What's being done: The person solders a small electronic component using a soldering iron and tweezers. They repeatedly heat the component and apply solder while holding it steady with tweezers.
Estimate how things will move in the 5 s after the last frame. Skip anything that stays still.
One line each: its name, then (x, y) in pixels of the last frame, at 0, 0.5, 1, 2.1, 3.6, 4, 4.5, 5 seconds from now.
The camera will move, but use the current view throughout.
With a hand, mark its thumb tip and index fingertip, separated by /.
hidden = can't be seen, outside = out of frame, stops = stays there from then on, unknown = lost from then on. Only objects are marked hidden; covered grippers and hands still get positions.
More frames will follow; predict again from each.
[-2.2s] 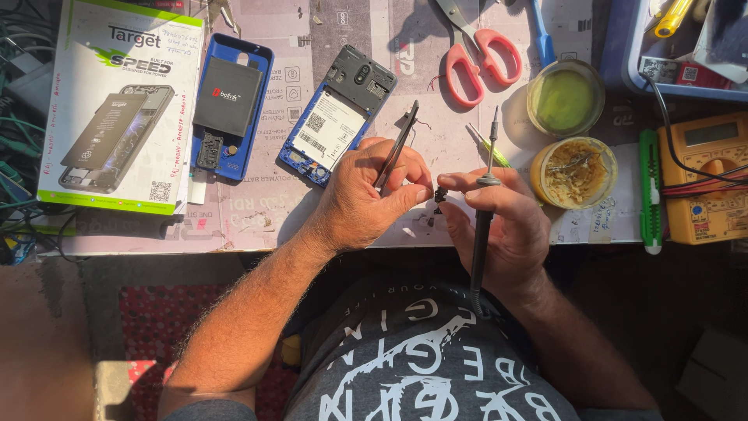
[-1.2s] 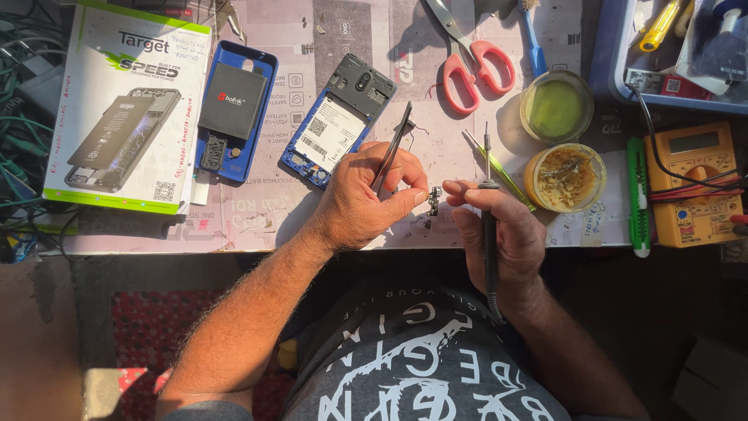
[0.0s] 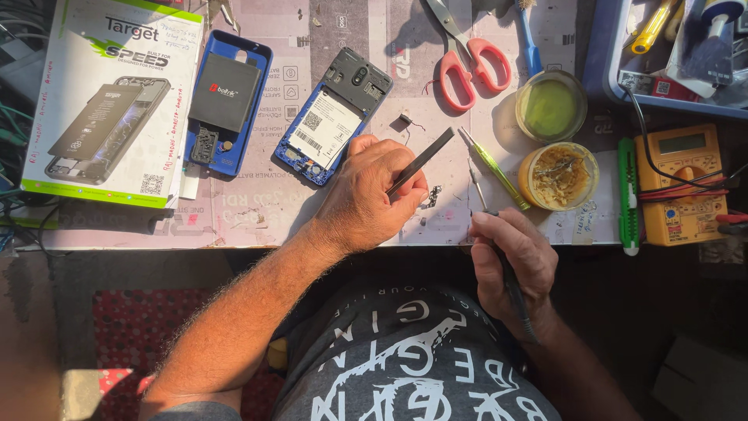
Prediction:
black-handled soldering iron: (497, 240) (479, 252) (474, 246) (474, 246) (482, 200) (476, 198) (467, 210) (463, 209)
metal tweezers: (417, 164) (426, 166) (425, 166) (425, 167) (400, 157) (392, 148) stops
left hand: (420, 192)/(409, 191) (418, 185)/(404, 186) (417, 184)/(404, 185) (417, 184)/(405, 186) (424, 193)/(392, 191) (422, 190)/(383, 192) stops
right hand: (477, 239)/(483, 217) (466, 244)/(474, 230) (460, 236)/(467, 225) (460, 238)/(466, 225) (440, 202)/(462, 183) (440, 200)/(460, 181) (433, 202)/(452, 199) (437, 190)/(451, 193)

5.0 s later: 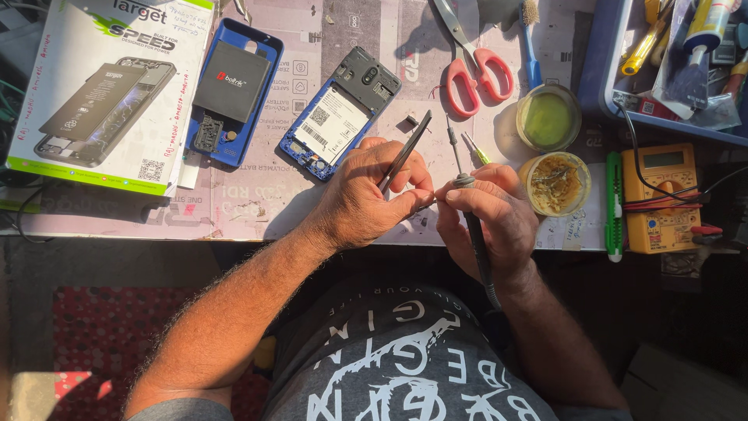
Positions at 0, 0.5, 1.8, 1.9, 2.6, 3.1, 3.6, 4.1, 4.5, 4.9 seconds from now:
black-handled soldering iron: (470, 209) (465, 210) (473, 209) (464, 210) (453, 206) (451, 205) (461, 207) (478, 201) (465, 202) (493, 191)
metal tweezers: (404, 153) (405, 153) (405, 149) (407, 148) (404, 147) (404, 146) (404, 146) (402, 143) (403, 143) (384, 142)
right hand: (443, 191)/(462, 193) (443, 195)/(453, 198) (442, 193)/(465, 199) (436, 192)/(455, 198) (432, 195)/(445, 198) (436, 194)/(444, 194) (436, 192)/(455, 196) (447, 189)/(465, 191) (441, 186)/(459, 187) (448, 204)/(484, 174)

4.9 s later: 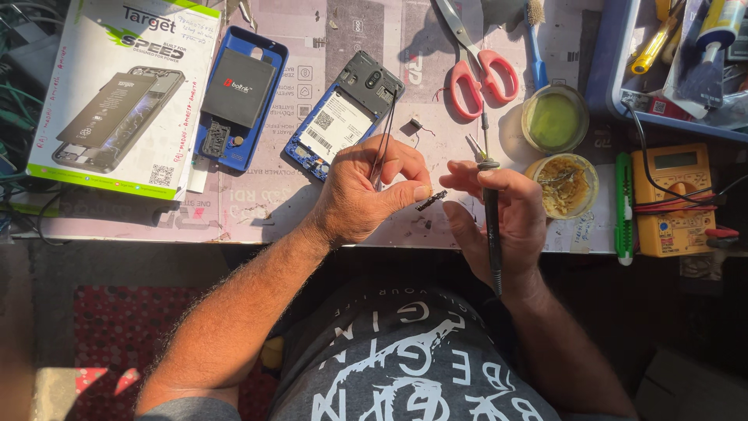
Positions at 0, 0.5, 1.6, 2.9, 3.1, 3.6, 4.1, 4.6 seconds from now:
black-handled soldering iron: (490, 194) (486, 192) (455, 202) (459, 202) (469, 212) (471, 240) (473, 247) (479, 250)
metal tweezers: (382, 146) (417, 164) (414, 163) (408, 177) (373, 201) (341, 236) (369, 182) (373, 176)
small circuit board with wired component: (431, 200) (433, 194) (421, 195) (424, 186) (422, 194) stops
left hand: (424, 188)/(386, 184) (424, 191)/(407, 191) (415, 182)/(403, 190) (405, 203)/(398, 191) (397, 217)/(389, 200) (386, 219)/(379, 201) (400, 196)/(391, 187) (405, 195)/(394, 187)
right hand: (446, 207)/(481, 177) (451, 202)/(479, 174) (418, 218)/(447, 189) (428, 214)/(451, 186) (435, 219)/(458, 196) (441, 241)/(457, 227) (439, 251)/(462, 231) (442, 258)/(460, 235)

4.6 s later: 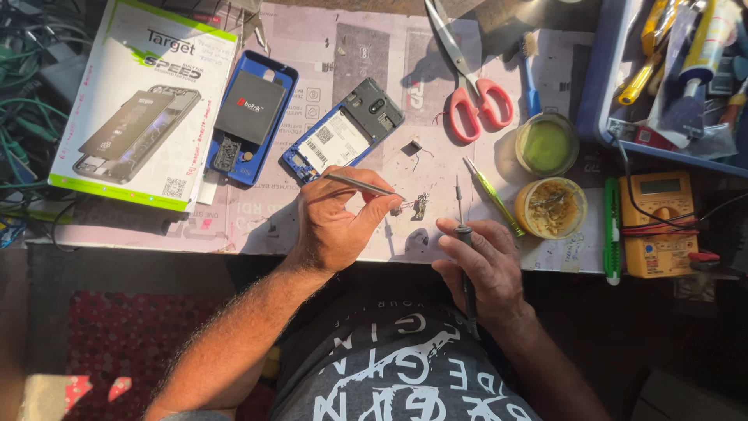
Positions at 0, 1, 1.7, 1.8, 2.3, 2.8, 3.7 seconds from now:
black-handled soldering iron: (465, 255) (444, 218) (440, 231) (437, 234) (437, 237) (447, 244) (447, 247)
metal tweezers: (365, 187) (366, 189) (366, 196) (367, 197) (369, 201) (376, 208) (381, 212)
small circuit board with wired component: (420, 207) (421, 212) (413, 220) (410, 225) (412, 230) (418, 237) (418, 241)
left hand: (395, 204)/(384, 197) (398, 201)/(393, 187) (392, 213)/(386, 204) (392, 213)/(384, 207) (395, 217)/(387, 209) (400, 225)/(393, 217) (404, 230)/(398, 219)
right hand: (432, 264)/(446, 240) (413, 228)/(428, 198) (412, 240)/(425, 220) (409, 245)/(422, 224) (409, 247)/(422, 228) (419, 252)/(431, 233) (421, 255)/(432, 238)

